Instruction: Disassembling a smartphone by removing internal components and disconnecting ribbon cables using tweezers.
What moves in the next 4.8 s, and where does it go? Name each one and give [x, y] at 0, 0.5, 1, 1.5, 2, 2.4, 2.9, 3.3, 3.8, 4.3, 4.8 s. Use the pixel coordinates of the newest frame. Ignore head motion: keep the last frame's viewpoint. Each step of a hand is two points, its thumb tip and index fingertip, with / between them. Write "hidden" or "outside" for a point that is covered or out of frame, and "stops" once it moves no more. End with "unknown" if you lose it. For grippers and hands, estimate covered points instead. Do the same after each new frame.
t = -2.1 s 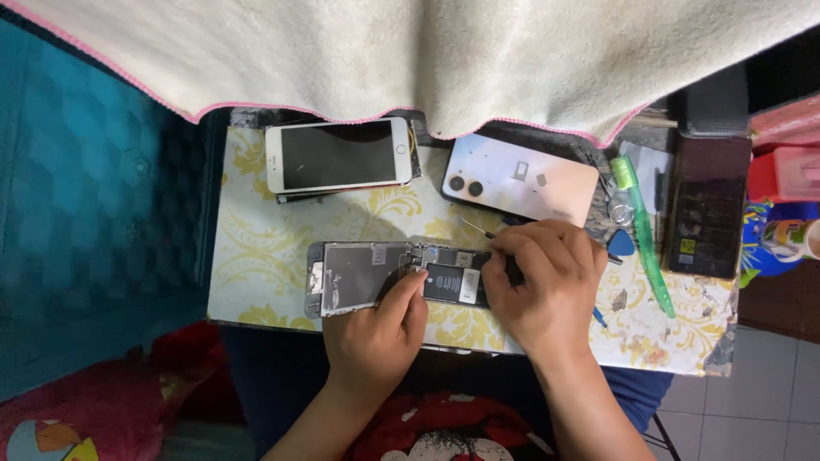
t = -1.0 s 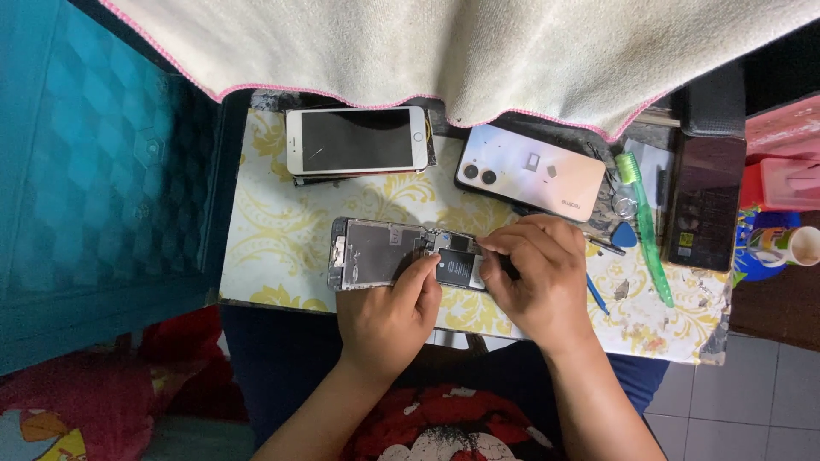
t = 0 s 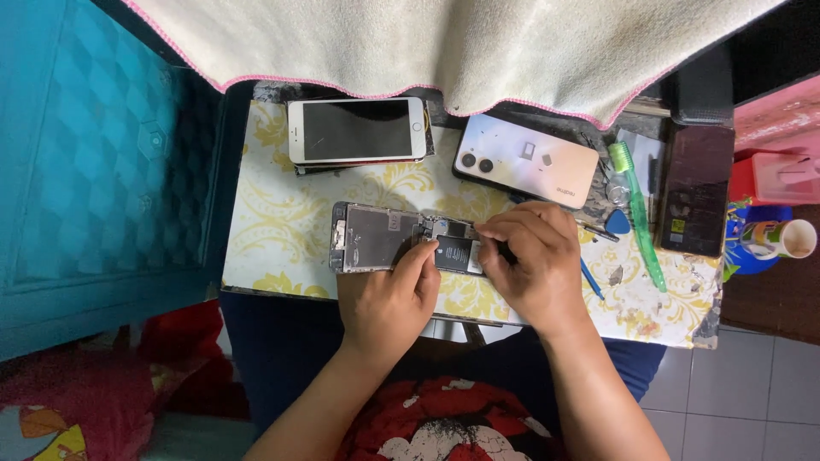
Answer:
opened smartphone with attached screen: [422, 242] [422, 241] [429, 244] [418, 241] [418, 225] [407, 208] [393, 227] [377, 224] [413, 189] [399, 215] [393, 214]
small black precision screwdriver: [477, 225] [474, 217] [479, 198] stops
left hand: [428, 263]/[435, 253] [424, 263]/[431, 253] [420, 260]/[418, 229] [399, 250]/[321, 216] [402, 225]/[314, 184] [375, 190]/[342, 152] [323, 183]/[363, 135] [310, 184]/[353, 133] [367, 147]/[359, 140] [353, 201]/[337, 179] [363, 215]/[318, 182]
right hand: [486, 227]/[484, 238] [474, 244]/[478, 225] [472, 292]/[489, 240] [463, 281]/[470, 248] [479, 261]/[459, 250] [453, 261]/[437, 227] [397, 285]/[405, 218] [369, 292]/[393, 237] [464, 216]/[450, 193] [452, 217]/[438, 196] [456, 244]/[448, 230]

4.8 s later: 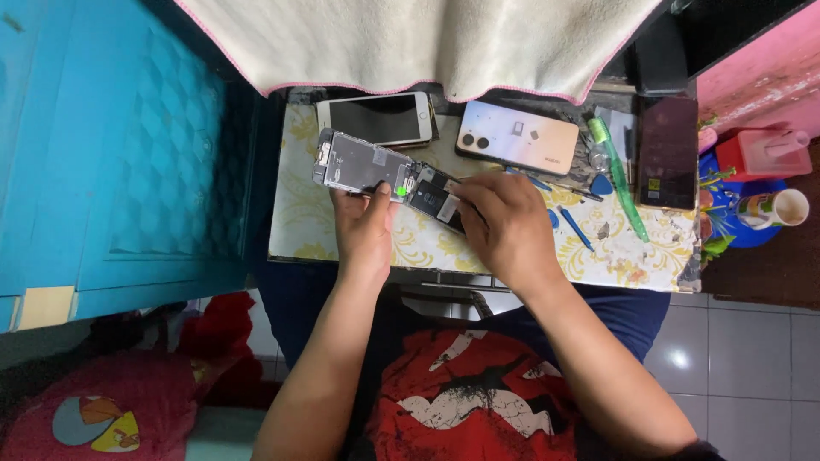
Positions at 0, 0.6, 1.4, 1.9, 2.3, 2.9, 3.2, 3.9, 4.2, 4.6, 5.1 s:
opened smartphone with attached screen: [410, 182] [411, 189] [424, 194] [428, 192] [432, 195] [427, 198] [429, 199] [403, 202] stops
small black precision screwdriver: [481, 173] [481, 173] [491, 170] [553, 101] [532, 109] [520, 122] [527, 116] [460, 174] [456, 176] stops
left hand: [385, 187]/[348, 162] [395, 195]/[360, 164] [415, 201]/[376, 158] [420, 201]/[364, 149] [411, 200]/[355, 155] [409, 204]/[333, 183] [415, 203]/[394, 171] [415, 212]/[415, 190] [412, 214]/[412, 198] stops
right hand: [462, 201]/[455, 188] [461, 240]/[480, 204] [497, 175]/[496, 167] [559, 109]/[565, 92] [532, 124]/[553, 85] [515, 134]/[526, 103] [523, 131]/[545, 95] [456, 180]/[477, 145] [448, 185]/[467, 148] stops

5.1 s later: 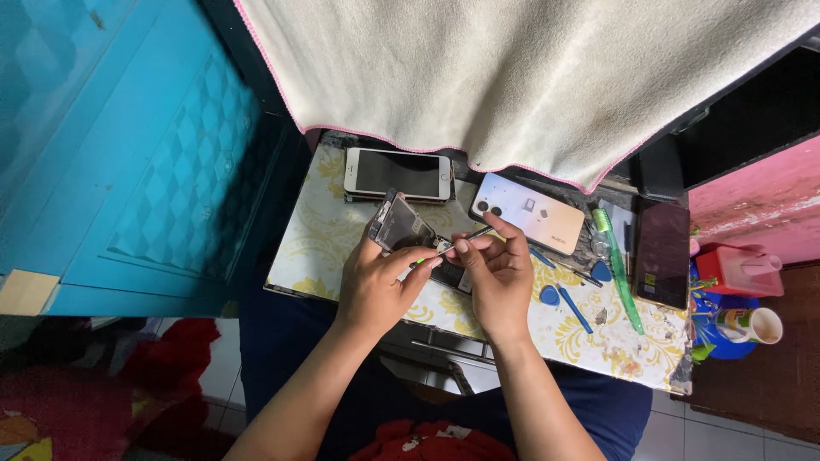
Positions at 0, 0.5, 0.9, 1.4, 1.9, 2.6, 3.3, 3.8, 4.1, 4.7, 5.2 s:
right hand: [462, 246]/[486, 215] [462, 250]/[492, 223] [467, 250]/[496, 223] [466, 253]/[496, 227] [468, 252]/[497, 226] [467, 252]/[497, 227] [463, 254]/[493, 231] stops

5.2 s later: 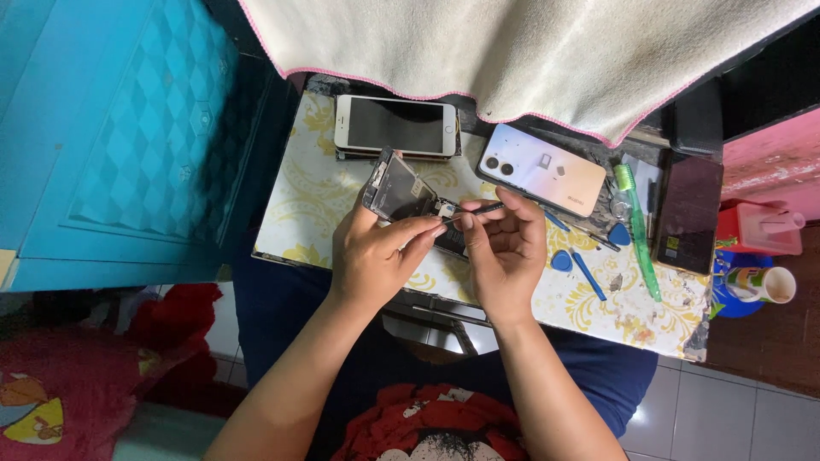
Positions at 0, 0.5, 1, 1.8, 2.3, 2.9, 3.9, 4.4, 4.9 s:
small black precision screwdriver: [474, 211] [474, 212] [473, 213] [474, 213] [473, 213] [474, 214] [473, 214] [484, 188] [481, 197]
right hand: [468, 219]/[500, 191] [467, 220]/[501, 192] [466, 220]/[501, 195] [466, 220]/[500, 196] [467, 221]/[499, 196] [467, 221]/[499, 198] [465, 221]/[497, 196] [474, 198]/[493, 164] [480, 204]/[501, 171]

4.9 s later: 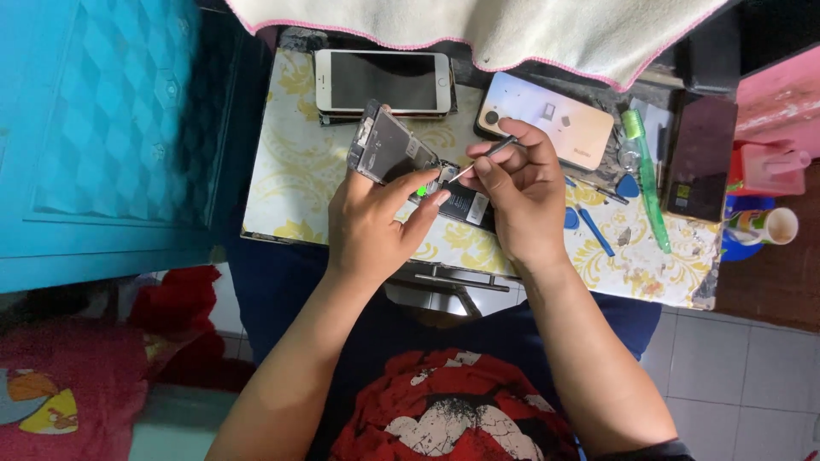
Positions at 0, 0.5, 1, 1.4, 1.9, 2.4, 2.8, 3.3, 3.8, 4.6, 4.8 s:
opened smartphone with attached screen: [427, 175] [445, 175] [448, 177] [449, 174] stops
small black precision screwdriver: [483, 156] [479, 163] [481, 163] [497, 174] [490, 182] stops
left hand: [436, 195]/[436, 177] [442, 198]/[445, 176] [446, 192]/[453, 176] [444, 191]/[452, 180] [451, 182]/[459, 174] [440, 191]/[446, 183] [444, 190]/[450, 181] [455, 185]/[459, 176] [453, 193]/[450, 173] [444, 190]/[449, 182] [443, 189]/[451, 181]
right hand: [482, 163]/[503, 125] [476, 172]/[497, 133] [474, 176]/[492, 140] [485, 185]/[534, 148] [489, 189]/[521, 168] [493, 189]/[515, 172] [492, 189]/[515, 172] [490, 190]/[513, 173] [506, 182]/[526, 164] [496, 185]/[515, 165] [496, 184]/[515, 164]

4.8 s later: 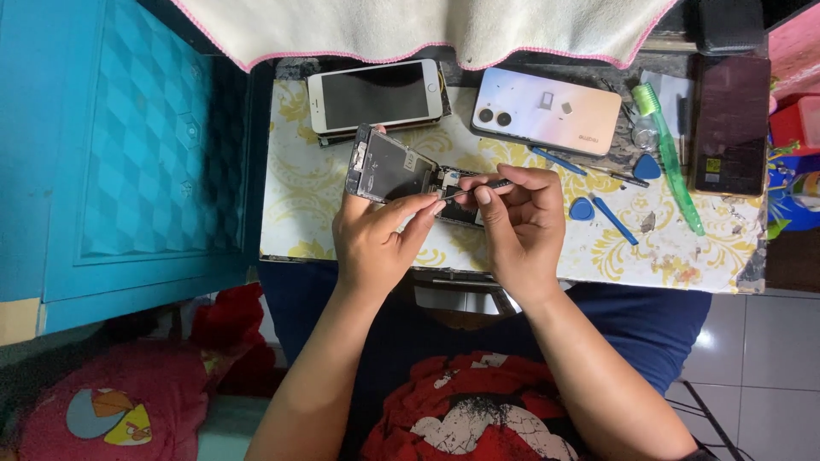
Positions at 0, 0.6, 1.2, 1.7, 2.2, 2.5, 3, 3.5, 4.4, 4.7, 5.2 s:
small black precision screwdriver: [477, 188] [476, 188] [476, 188] [475, 190] [482, 178] [467, 170] [457, 174] [459, 175] [440, 187] [433, 186] hidden
left hand: [430, 203]/[434, 195] [430, 203]/[434, 195] [429, 201]/[433, 194] [430, 206]/[432, 194] [433, 208]/[425, 184] [428, 210]/[418, 187] [425, 209]/[417, 177] [427, 207]/[416, 172] [427, 207]/[416, 171] [424, 207]/[405, 166] [427, 205]/[383, 160]
right hand: [484, 190]/[501, 168] [481, 190]/[500, 168] [480, 191]/[499, 171] [480, 192]/[496, 173] [492, 175]/[509, 155] [472, 172]/[479, 149] [467, 174]/[469, 157] [463, 176]/[464, 161] [447, 184]/[441, 179] [438, 176]/[458, 182] [444, 177]/[484, 175]

